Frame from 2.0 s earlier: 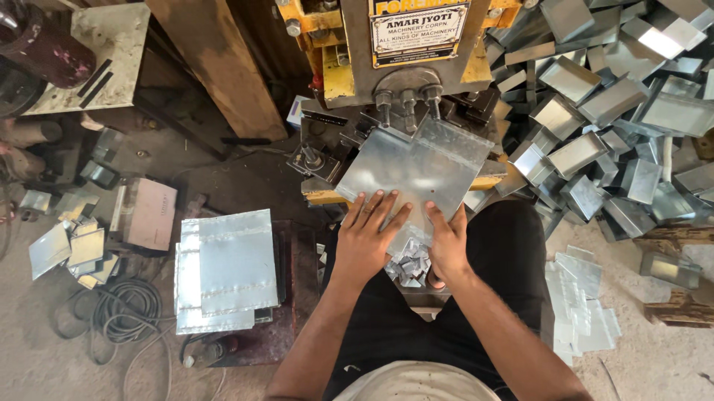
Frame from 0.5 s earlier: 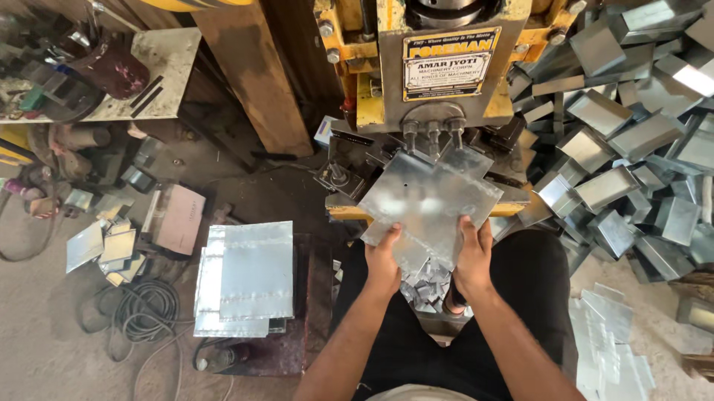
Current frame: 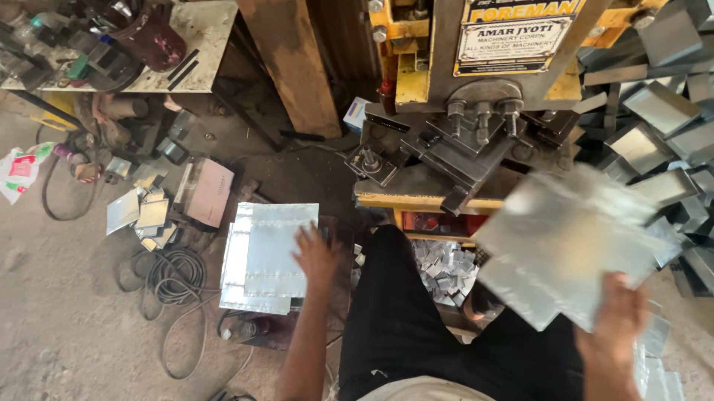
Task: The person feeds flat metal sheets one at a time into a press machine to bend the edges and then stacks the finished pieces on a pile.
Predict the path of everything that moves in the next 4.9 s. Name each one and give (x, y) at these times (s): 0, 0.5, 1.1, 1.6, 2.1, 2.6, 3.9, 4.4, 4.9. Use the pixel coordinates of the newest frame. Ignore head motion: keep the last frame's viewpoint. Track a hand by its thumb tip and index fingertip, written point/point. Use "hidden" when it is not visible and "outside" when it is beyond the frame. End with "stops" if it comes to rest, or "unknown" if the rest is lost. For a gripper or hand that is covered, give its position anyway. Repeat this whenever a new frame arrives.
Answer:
flat silver metal sheet: (567, 245) (712, 321) hidden hidden hidden hidden hidden hidden hidden
flat silver metal sheet: (280, 250) (313, 248) (439, 245) (478, 207) (463, 212) (464, 269) (442, 235) (462, 244) (472, 193)
left hand: (338, 246)/(310, 220) (292, 253)/(284, 234) (383, 240)/(387, 217) (414, 242)/(417, 202) (432, 239)/(466, 216) (420, 302)/(432, 277) (422, 259)/(407, 240) (399, 303)/(451, 286) (450, 263)/(471, 234)
right hand: (608, 281)/(618, 269) outside (564, 284)/(562, 263) (488, 230)/(499, 211) (486, 230)/(496, 209) (487, 265)/(470, 246) (502, 246)/(528, 217) (481, 278)/(489, 261) (495, 220)/(509, 199)

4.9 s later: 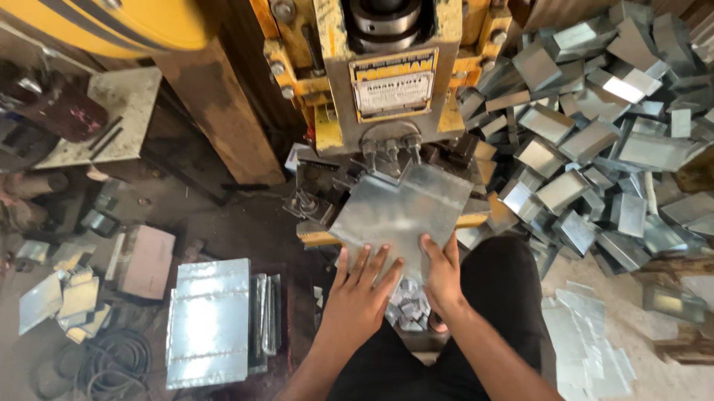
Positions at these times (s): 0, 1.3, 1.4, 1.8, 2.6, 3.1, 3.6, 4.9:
flat silver metal sheet: (402, 221) (395, 228) (396, 228) (398, 223) (467, 245) (638, 283) (580, 336) hidden
flat silver metal sheet: (210, 321) (210, 321) (210, 321) (210, 321) (210, 321) (274, 312) (377, 310) (402, 237)
left hand: (392, 288)/(403, 258) (359, 256)/(359, 245) (358, 251)/(357, 239) (362, 249)/(361, 242) (265, 332)/(238, 307) (229, 339)/(222, 317) (245, 343)/(239, 320) (380, 280)/(403, 252)
right hand: (428, 241)/(438, 220) (428, 240)/(432, 222) (429, 231)/(436, 213) (431, 230)/(436, 214) (502, 256)/(500, 241) (677, 315)/(679, 305) (645, 348)/(665, 346) (435, 240)/(434, 228)

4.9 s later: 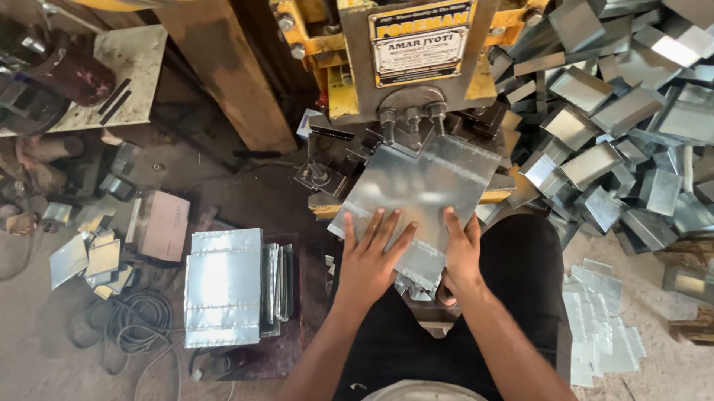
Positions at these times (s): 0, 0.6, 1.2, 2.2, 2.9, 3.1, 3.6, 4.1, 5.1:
flat silver metal sheet: (415, 208) (422, 260) (410, 212) (438, 268) (419, 195) (421, 201) (435, 257) (412, 232) (421, 198)
left hand: (388, 252)/(414, 224) (395, 290)/(400, 268) (389, 235)/(386, 223) (310, 309)/(363, 301) (403, 306)/(424, 263) (390, 249)/(420, 223) (393, 292)/(402, 275) (380, 269)/(382, 254) (396, 221)/(388, 204)
right hand: (449, 211)/(449, 198) (466, 250)/(445, 237) (455, 206)/(451, 194) (436, 282)/(454, 259) (435, 210)/(445, 195) (433, 209)/(445, 193) (458, 250)/(451, 237) (458, 250)/(461, 228) (470, 206)/(465, 195)

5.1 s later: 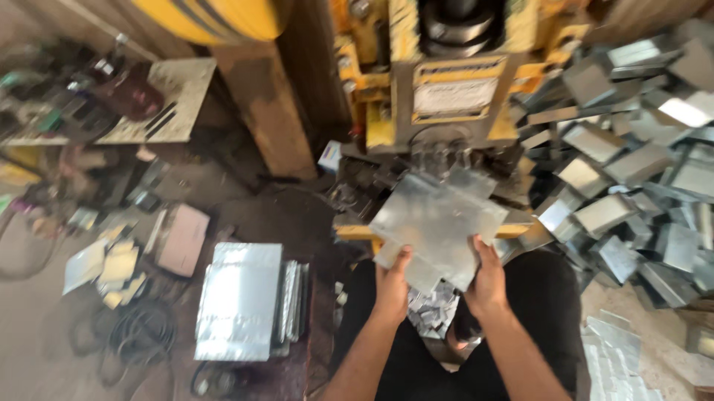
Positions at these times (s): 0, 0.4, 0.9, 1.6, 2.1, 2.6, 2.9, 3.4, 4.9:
flat silver metal sheet: (440, 228) (499, 262) hidden hidden hidden hidden hidden hidden hidden
flat silver metal sheet: (241, 300) (241, 300) (241, 307) (277, 292) (417, 282) (434, 247) (439, 240) (444, 239) (427, 245)
left hand: (410, 252)/(401, 237) (316, 276)/(301, 268) (257, 289)/(210, 291) (268, 334)/(261, 303) (375, 287)/(372, 263) (420, 304)/(408, 253) (414, 305)/(432, 254) (414, 274)/(432, 254) (397, 259)/(391, 247)
right hand: (480, 244)/(475, 233) (537, 285)/(531, 281) (616, 338)/(613, 336) (679, 368)/(683, 370) (485, 313)/(479, 296) (446, 275)/(450, 259) (450, 262)/(452, 249) (487, 260)/(453, 250) (480, 246)/(466, 237)

